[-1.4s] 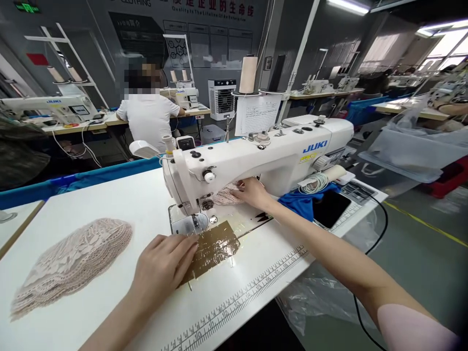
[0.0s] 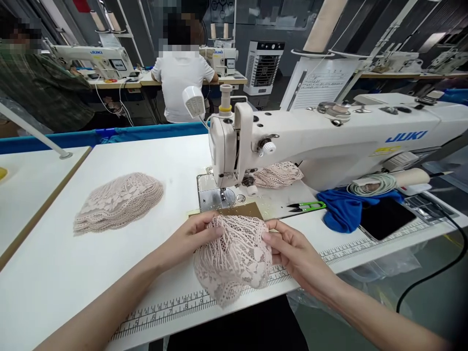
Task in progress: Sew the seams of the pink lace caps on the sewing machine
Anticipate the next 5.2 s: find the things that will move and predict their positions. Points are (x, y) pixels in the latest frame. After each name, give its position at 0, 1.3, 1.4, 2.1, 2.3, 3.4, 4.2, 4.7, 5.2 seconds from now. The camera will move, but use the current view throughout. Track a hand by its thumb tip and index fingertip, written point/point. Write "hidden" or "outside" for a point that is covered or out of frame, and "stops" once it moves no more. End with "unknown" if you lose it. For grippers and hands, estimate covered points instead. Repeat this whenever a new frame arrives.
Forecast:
pink lace cap: (233, 255) (220, 246) (220, 245) (220, 247) (220, 248) (221, 249) (231, 233) (229, 229) (229, 227)
left hand: (224, 228)/(225, 236) (219, 225)/(216, 225) (218, 224)/(216, 225) (220, 226)/(223, 226) (221, 227)/(223, 227) (218, 230)/(228, 222) (225, 226)/(233, 215) (232, 221)/(230, 204) (230, 219)/(229, 204)
right hand: (264, 234)/(263, 235) (231, 223)/(226, 221) (231, 225)/(228, 224) (231, 226)/(228, 221) (231, 227)/(229, 223) (237, 235)/(234, 241) (230, 202)/(231, 207) (235, 209)/(232, 205) (240, 208)/(233, 202)

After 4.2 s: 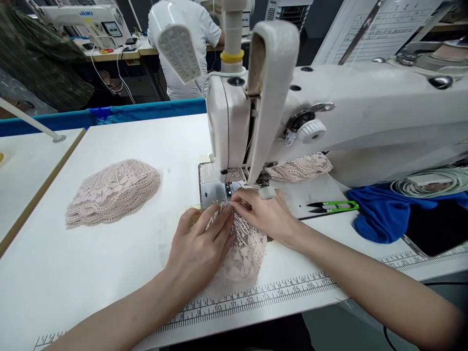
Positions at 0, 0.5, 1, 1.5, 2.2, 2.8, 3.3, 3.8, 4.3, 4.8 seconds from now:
pink lace cap: (235, 244) (234, 238) (234, 235) (235, 234) (235, 228) (235, 212) (236, 201) (233, 211) (231, 208) (229, 201)
left hand: (229, 229)/(238, 216) (237, 223)/(236, 201) (235, 221)/(235, 201) (235, 220)/(235, 202) (232, 220)/(234, 200) (221, 233)/(220, 232) (233, 210)/(225, 219) (229, 228)/(228, 228) (227, 231)/(237, 222) (222, 218)/(236, 208)
right hand: (236, 198)/(237, 203) (242, 205)/(238, 200) (247, 204)/(239, 197) (247, 204)/(240, 197) (251, 200)/(244, 195) (257, 223)/(254, 225) (254, 194)/(250, 201) (250, 221)/(249, 229) (251, 220)/(247, 229) (249, 212)/(244, 218)

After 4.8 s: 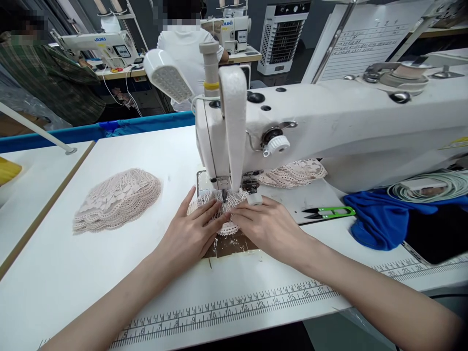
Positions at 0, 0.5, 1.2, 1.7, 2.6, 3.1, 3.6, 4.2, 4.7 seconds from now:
pink lace cap: (224, 207) (222, 203) (224, 207) (222, 207) (216, 197) (217, 196) (212, 190) (212, 188) (212, 210)
left hand: (217, 224)/(231, 213) (215, 219)/(229, 207) (221, 228)/(229, 225) (218, 231)/(232, 221) (222, 229)/(232, 217) (219, 226)/(230, 214) (218, 220)/(228, 208) (219, 217)/(226, 205) (215, 219)/(217, 214)
right hand: (244, 218)/(238, 224) (246, 210)/(237, 216) (238, 219)/(236, 228) (242, 222)/(238, 228) (238, 215)/(235, 216) (236, 215)/(233, 212) (234, 213)/(230, 207) (232, 212)/(231, 206) (236, 218)/(227, 217)

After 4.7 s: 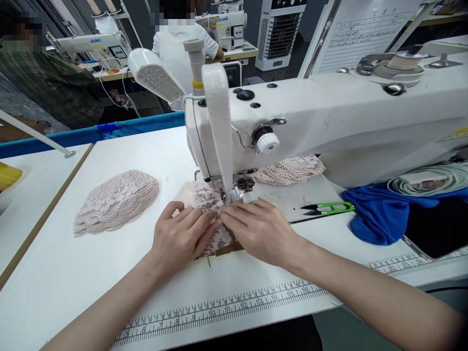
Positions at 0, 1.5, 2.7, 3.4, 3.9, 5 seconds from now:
pink lace cap: (209, 210) (232, 232) (227, 215) (227, 215) (227, 212) (222, 203)
left hand: (213, 218)/(214, 213) (227, 230)/(230, 212) (216, 228)/(225, 224) (218, 230)/(228, 218) (215, 225)/(226, 216) (216, 227)/(226, 221)
right hand: (233, 217)/(225, 216) (235, 208)/(234, 203) (223, 252)/(232, 219) (244, 223)/(234, 228) (243, 217)/(233, 221) (241, 209)/(234, 213)

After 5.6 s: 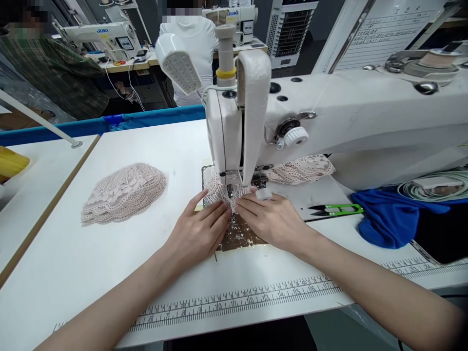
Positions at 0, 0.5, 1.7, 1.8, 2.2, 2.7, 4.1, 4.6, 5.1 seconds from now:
pink lace cap: (227, 193) (224, 189) (219, 180) (220, 180) (212, 216) (215, 246) (208, 251) (217, 243) (216, 242)
left hand: (225, 222)/(236, 213) (225, 220)/(234, 207) (225, 208)/(227, 192) (222, 205)/(222, 189) (245, 263)/(254, 260) (219, 218)/(213, 227) (227, 223)/(221, 215) (220, 224)/(220, 223) (216, 225)/(222, 224)
right hand: (249, 208)/(240, 208) (252, 206)/(236, 203) (257, 197)/(246, 199) (259, 196)/(248, 198) (257, 202)/(243, 204) (227, 234)/(241, 229) (228, 223)/(235, 223) (238, 222)/(234, 219) (237, 224)/(232, 226)

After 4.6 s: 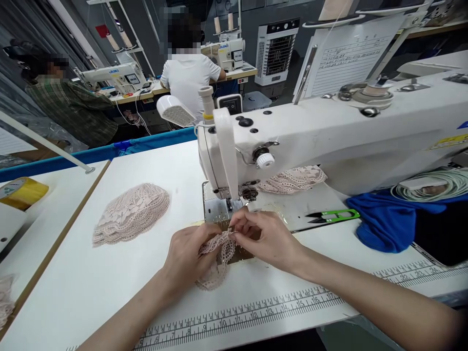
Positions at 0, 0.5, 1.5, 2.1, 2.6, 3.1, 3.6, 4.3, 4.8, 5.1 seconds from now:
pink lace cap: (216, 255) (216, 255) (220, 269) (217, 270) (216, 271) (211, 271) (222, 247) (222, 238) stops
left hand: (220, 237)/(219, 236) (216, 239)/(220, 237) (228, 250)/(227, 251) (224, 246)/(229, 242) (219, 251)/(228, 248) (224, 245)/(231, 249) (224, 240)/(238, 229) (230, 232)/(236, 219) stops
right hand: (236, 234)/(232, 232) (235, 236)/(230, 238) (237, 245)/(232, 243) (236, 241)/(234, 241) (236, 247)/(233, 246) (231, 243)/(231, 245) (236, 217)/(236, 220) (246, 221)/(235, 217) stops

